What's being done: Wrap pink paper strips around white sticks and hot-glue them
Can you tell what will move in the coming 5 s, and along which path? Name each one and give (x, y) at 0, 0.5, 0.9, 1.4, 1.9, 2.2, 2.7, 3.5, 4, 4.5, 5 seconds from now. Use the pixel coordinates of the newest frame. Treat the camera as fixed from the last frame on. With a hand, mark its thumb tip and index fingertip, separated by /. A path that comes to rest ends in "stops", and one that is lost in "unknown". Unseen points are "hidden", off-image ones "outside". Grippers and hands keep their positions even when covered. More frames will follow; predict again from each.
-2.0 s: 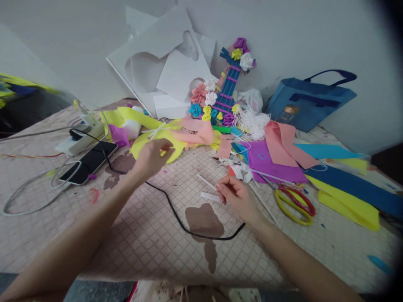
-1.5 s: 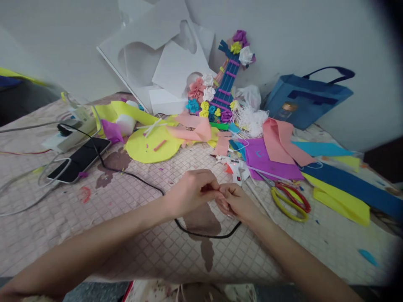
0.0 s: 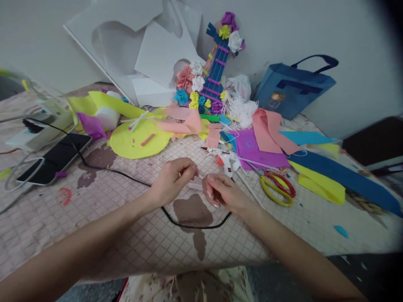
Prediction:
long white stick: (200, 177) (199, 175) (200, 176) (193, 171) (195, 174) (195, 176) (196, 174) (192, 176) (191, 160) (184, 141) (194, 169)
wide pink paper strip: (213, 136) (213, 136) (213, 136) (213, 136) (213, 136) (213, 136) (213, 136) (213, 136) (223, 120) (192, 149) (187, 180)
left hand: (196, 166)/(196, 178) (189, 167)/(186, 169) (195, 190)/(196, 188) (181, 164)/(184, 164) (186, 170)/(186, 171) (185, 174)/(186, 173) (184, 171)/(183, 173) (181, 172)/(181, 174) (180, 161)/(177, 162) (178, 154)/(175, 155) (182, 170)/(181, 171)
right hand: (209, 175)/(210, 194) (227, 164)/(228, 176) (206, 185)/(206, 184) (204, 184)/(206, 183) (207, 179)/(207, 180) (208, 181)/(205, 181) (216, 171)/(214, 173) (219, 129)/(220, 131) (233, 110)/(226, 105) (215, 145)/(208, 142) (212, 182)/(201, 177)

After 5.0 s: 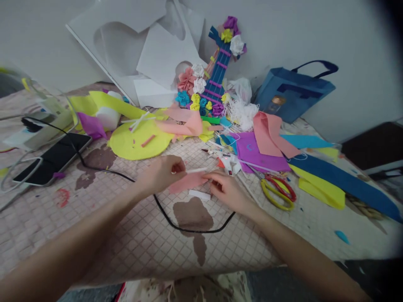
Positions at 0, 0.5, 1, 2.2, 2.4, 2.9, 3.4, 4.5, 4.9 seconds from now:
long white stick: (195, 171) (190, 182) (188, 183) (194, 188) (195, 188) (188, 187) (190, 187) (243, 181) (228, 133)
wide pink paper strip: (188, 182) (190, 181) (187, 183) (196, 181) (195, 182) (192, 182) (193, 181) (190, 184) (190, 184)
flat white strip: (200, 195) (200, 195) (200, 195) (207, 172) stops
left hand: (183, 173)/(182, 173) (178, 184)/(176, 186) (178, 178)/(179, 180) (182, 186)/(183, 188) (183, 187)/(183, 188) (190, 190)/(184, 188) (184, 194)/(184, 187) (185, 188)/(185, 185) (180, 178)/(179, 175)
right hand: (213, 185)/(201, 180) (206, 184)/(201, 182) (207, 186)/(203, 183) (210, 179)/(211, 175) (201, 192)/(200, 186) (201, 187)/(198, 187) (205, 189)/(201, 187) (250, 187)/(254, 189) (234, 140)/(235, 142)

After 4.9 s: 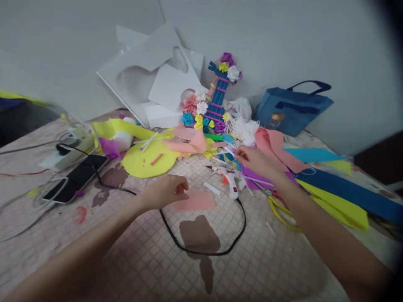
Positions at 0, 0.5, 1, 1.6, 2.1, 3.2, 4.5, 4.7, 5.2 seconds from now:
long white stick: (230, 150) (220, 154) stops
bunch of white sticks: (149, 142) (153, 137) (152, 139) (194, 175) (187, 176) stops
folded pink paper sheet: (188, 142) (188, 142) (188, 142) (188, 142) (188, 142) (188, 142) (178, 143) (183, 125) (192, 125)
left hand: (186, 196)/(185, 193) (149, 142)/(148, 139) (147, 143)/(148, 141) (184, 177)/(188, 176) (191, 194)/(194, 190) (190, 201)/(196, 202) (190, 202)/(193, 205) stops
right hand: (237, 158)/(238, 159) (234, 180)/(232, 182) (241, 183)/(238, 186) (246, 179)/(244, 182) (251, 180)/(250, 182) (227, 160)/(224, 160) (186, 152)/(183, 145) (195, 129)/(196, 129) (201, 125)/(199, 119)

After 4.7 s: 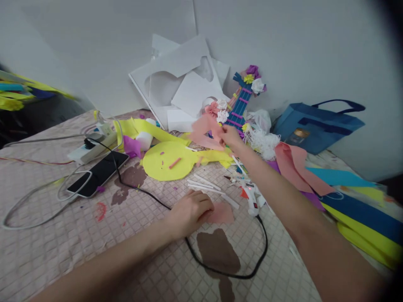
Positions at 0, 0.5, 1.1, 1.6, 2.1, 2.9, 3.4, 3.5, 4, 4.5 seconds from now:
wide pink paper strip: (219, 213) (219, 213) (219, 213) (219, 213) (224, 214) (212, 203) (222, 210) (222, 210) (214, 202) (209, 205)
bunch of white sticks: (204, 184) (204, 184) (204, 184) (207, 176) (203, 175) stops
short white stick: hidden (193, 150) (194, 141) (229, 203) (223, 207) (216, 215) (219, 220) stops
folded pink paper sheet: (207, 132) (217, 133) (216, 147) stops
left hand: (212, 213)/(212, 215) (214, 213)/(213, 216) (197, 191)/(198, 193) (196, 182)/(197, 181) (206, 209)/(207, 208) (197, 196)/(197, 185) (210, 207)/(213, 208) (210, 208)/(213, 209) (204, 201)/(203, 205) (208, 207)/(212, 202)
right hand: (217, 136)/(217, 136) (223, 134)/(221, 127) (199, 144)/(195, 145) (238, 208)/(232, 207) (236, 214)/(227, 209) (229, 218)/(226, 211) (262, 186)/(258, 187) (258, 176)/(254, 177) (236, 155)/(236, 154) (258, 154)/(255, 153)

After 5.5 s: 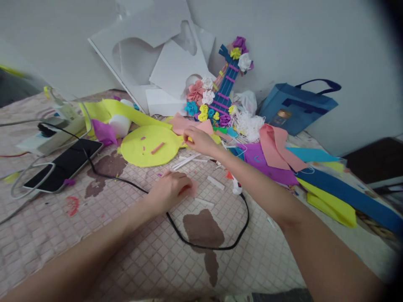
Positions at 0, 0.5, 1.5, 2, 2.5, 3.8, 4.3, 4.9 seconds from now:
wide pink paper strip: (188, 190) hidden hidden (182, 169) stops
short white stick: (204, 202) (204, 202) (201, 201) (210, 198) (204, 202) (225, 129) (231, 126) (225, 127)
small pink paper strip: (184, 141) (198, 182) (196, 186) hidden hidden (189, 187) stops
left hand: (189, 189)/(190, 192) (201, 186)/(195, 185) (193, 186)/(191, 185) (205, 208)/(202, 204) (200, 204)/(198, 201) (184, 173)/(188, 167) (184, 173)/(185, 171) (181, 174)/(183, 170)
right hand: (188, 141)/(185, 142) (205, 187)/(202, 186) (211, 205)/(212, 205) (218, 205)/(217, 203) (212, 207)/(213, 206) (225, 133)/(225, 135) (235, 134)/(231, 132) (229, 131)/(230, 134)

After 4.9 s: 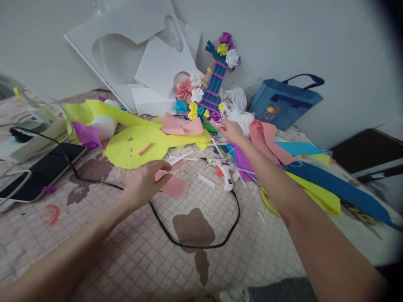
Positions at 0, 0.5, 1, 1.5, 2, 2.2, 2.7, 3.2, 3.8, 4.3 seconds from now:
wide pink paper strip: (170, 169) (175, 183) (164, 172) stops
short white stick: (215, 125) (206, 189) (200, 198) (196, 201) (192, 212) (192, 212) (197, 214) (193, 213) (194, 213) (197, 213)
small pink paper strip: (176, 187) (176, 187) (188, 208) (192, 208) (188, 206) (192, 204) (195, 207) (194, 206) (194, 205) (199, 206)
left hand: (169, 174)/(171, 171) (167, 179)/(166, 180) (189, 203)/(186, 196) (183, 205)/(187, 199) (183, 201)/(186, 195) (188, 205)/(190, 207) (187, 211)/(194, 212) (187, 213)/(193, 214) (187, 212)/(190, 215) (187, 213)/(187, 217)
right hand: (219, 128)/(221, 132) (205, 192)/(208, 196) (199, 204)/(201, 203) (204, 202)/(198, 202) (197, 209)/(198, 213) (197, 210)/(196, 212) (201, 218)/(196, 213) (200, 215)/(196, 215) (200, 215)/(197, 217) (227, 175)/(235, 180)

